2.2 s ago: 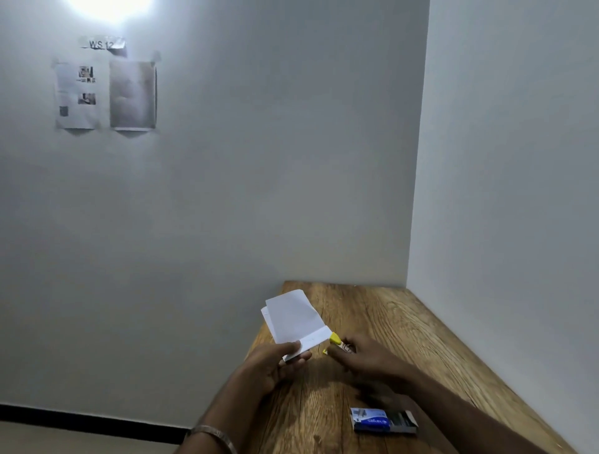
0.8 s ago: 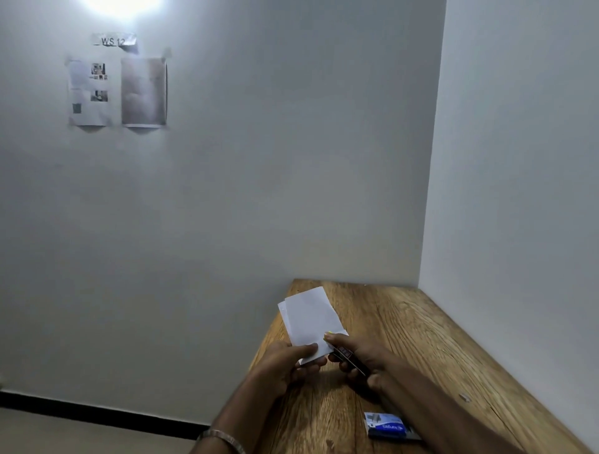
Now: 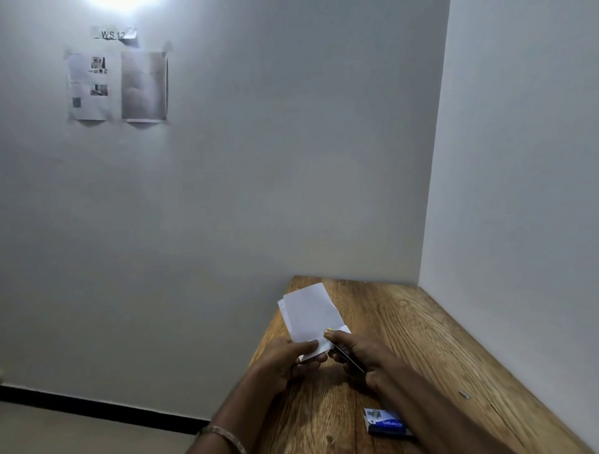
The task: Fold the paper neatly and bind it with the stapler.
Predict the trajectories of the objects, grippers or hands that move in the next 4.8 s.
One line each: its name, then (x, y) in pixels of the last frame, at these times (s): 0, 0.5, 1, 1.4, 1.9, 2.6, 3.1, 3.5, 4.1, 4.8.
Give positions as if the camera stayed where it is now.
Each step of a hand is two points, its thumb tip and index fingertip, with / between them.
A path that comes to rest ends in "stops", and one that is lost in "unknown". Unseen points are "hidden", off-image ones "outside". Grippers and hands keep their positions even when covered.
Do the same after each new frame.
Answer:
folded white paper: (313, 317) (312, 319) (309, 319) (312, 324) (318, 327) (320, 328) (320, 328) (316, 327) (309, 344) (311, 327)
yellow and silver stapler: (347, 355) (348, 355) (351, 358) (375, 356) (417, 365) (425, 384) (439, 392) stops
left hand: (320, 345)/(315, 346) (320, 346)/(315, 346) (318, 346)/(312, 345) (318, 344)/(317, 347) (319, 347)/(314, 352) (319, 350)/(315, 356) (319, 348)/(316, 356) (317, 349)/(312, 356) (295, 351)/(290, 346) (295, 345)/(294, 348)
right hand: (323, 333)/(327, 342) (325, 332)/(325, 349) (329, 332)/(328, 351) (358, 337)/(356, 356) (412, 381)/(412, 369) (418, 396)/(419, 378) (400, 350)/(403, 340) (344, 342)/(346, 337) (327, 355)/(329, 352) (339, 351)/(334, 361)

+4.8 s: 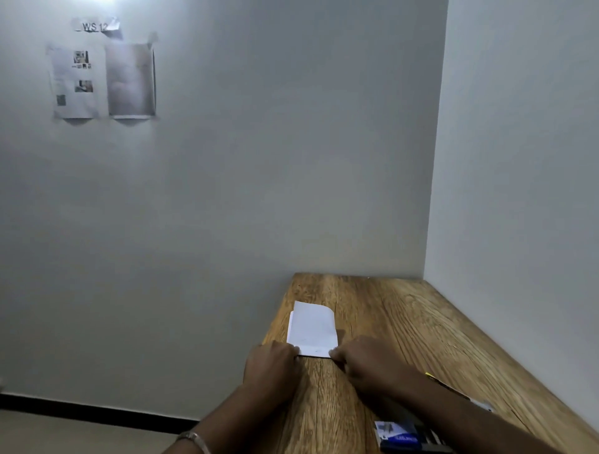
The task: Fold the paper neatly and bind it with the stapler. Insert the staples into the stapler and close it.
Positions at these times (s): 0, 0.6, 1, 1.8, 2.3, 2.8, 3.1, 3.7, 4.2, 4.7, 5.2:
folded white paper: (313, 330) (309, 287) (308, 277) stops
blue staple box: (401, 437) (401, 437) (401, 437) (401, 437) (401, 437) (401, 437) (401, 437) (401, 437) (415, 450) (422, 449) (418, 444)
left hand: (297, 349)/(296, 352) (305, 306)/(298, 303) (303, 293)/(298, 295) (305, 295)/(298, 290) (302, 296)/(298, 296) (307, 320)/(303, 326) (315, 343)/(309, 350) (339, 408)/(355, 404) outside/(393, 414) outside/(396, 414) (402, 453)/(396, 413)
right hand: (344, 355)/(338, 365) (323, 307)/(324, 306) (316, 293)/(320, 285) (316, 293)/(320, 282) (319, 297)/(322, 288) (326, 323)/(329, 312) (338, 347)/(341, 350) (376, 409)/(398, 436) (418, 408)/(403, 395) (503, 404)/(478, 377) (492, 413)/(474, 397)

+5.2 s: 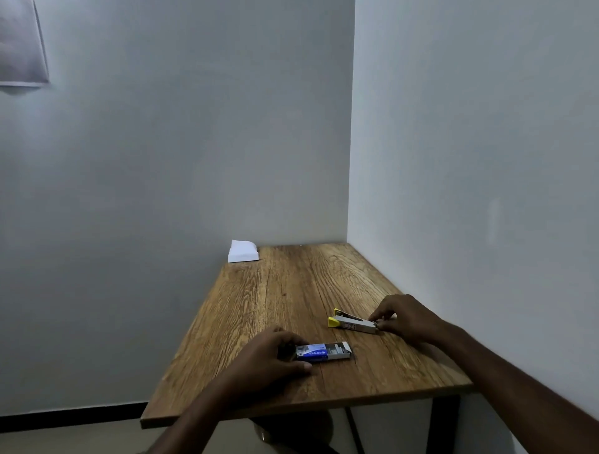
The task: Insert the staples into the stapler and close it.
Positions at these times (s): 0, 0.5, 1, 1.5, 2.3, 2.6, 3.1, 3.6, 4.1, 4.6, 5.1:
yellow and silver stapler: (353, 322) (353, 322) (353, 322) (353, 322) (353, 322) (353, 322) (353, 322) (353, 322) (353, 322) (346, 321) (312, 318)
small strip of staples: hidden (375, 308) (329, 341) (327, 343) hidden hidden hidden hidden hidden hidden hidden
left hand: (310, 363)/(308, 339) (305, 360)/(307, 339) (305, 361)/(308, 342) (306, 361)/(306, 340) (306, 362)/(306, 340) (300, 357)/(303, 337) (300, 356)/(302, 343) (300, 356)/(302, 343) (298, 356)/(302, 340) (303, 353)/(302, 333) (304, 362)/(302, 336)
right hand: (378, 327)/(367, 319) (375, 313)/(372, 304) (331, 339)/(324, 331) (330, 342)/(323, 334) (331, 346)/(322, 339) (350, 342)/(342, 333) (339, 353)/(334, 348) (323, 355)/(323, 348) (325, 355)/(323, 340) (351, 331)/(349, 314) (320, 321)/(313, 307)

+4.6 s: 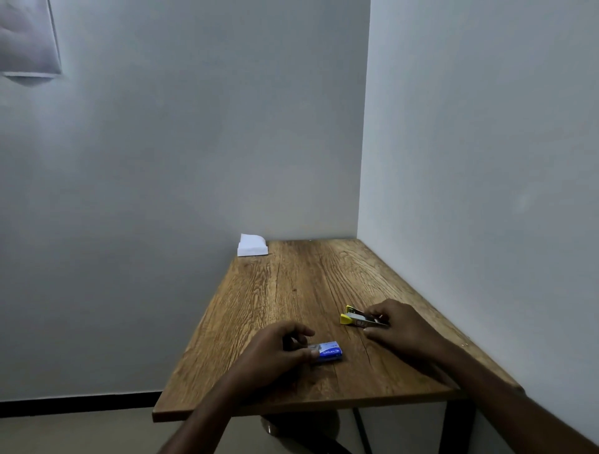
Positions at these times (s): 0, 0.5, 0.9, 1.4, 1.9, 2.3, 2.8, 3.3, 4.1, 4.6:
yellow and silver stapler: (362, 318) (325, 314) (327, 315) (327, 315) (327, 315) (328, 316) (330, 290) (323, 262) (318, 245) (317, 245)
blue staple box: (326, 352) (325, 352) (323, 351) (325, 311) (325, 308) (328, 308) (328, 286) (323, 261) (317, 242) (316, 242)
left hand: (316, 350)/(315, 329) (318, 359)/(315, 333) (321, 363)/(315, 335) (317, 313)/(317, 298) (317, 309)/(317, 299) (315, 311)/(321, 299) (318, 288)/(323, 279) (315, 260)/(318, 254) (309, 245)/(314, 240) (309, 244)/(311, 238)
right hand: (364, 329)/(363, 311) (332, 317)/(325, 303) (333, 351)/(326, 328) (334, 314)/(330, 296) (331, 311)/(327, 302) (339, 314)/(332, 301) (340, 289)/(331, 281) (332, 263)/(325, 257) (325, 244)/(320, 239) (326, 243)/(319, 238)

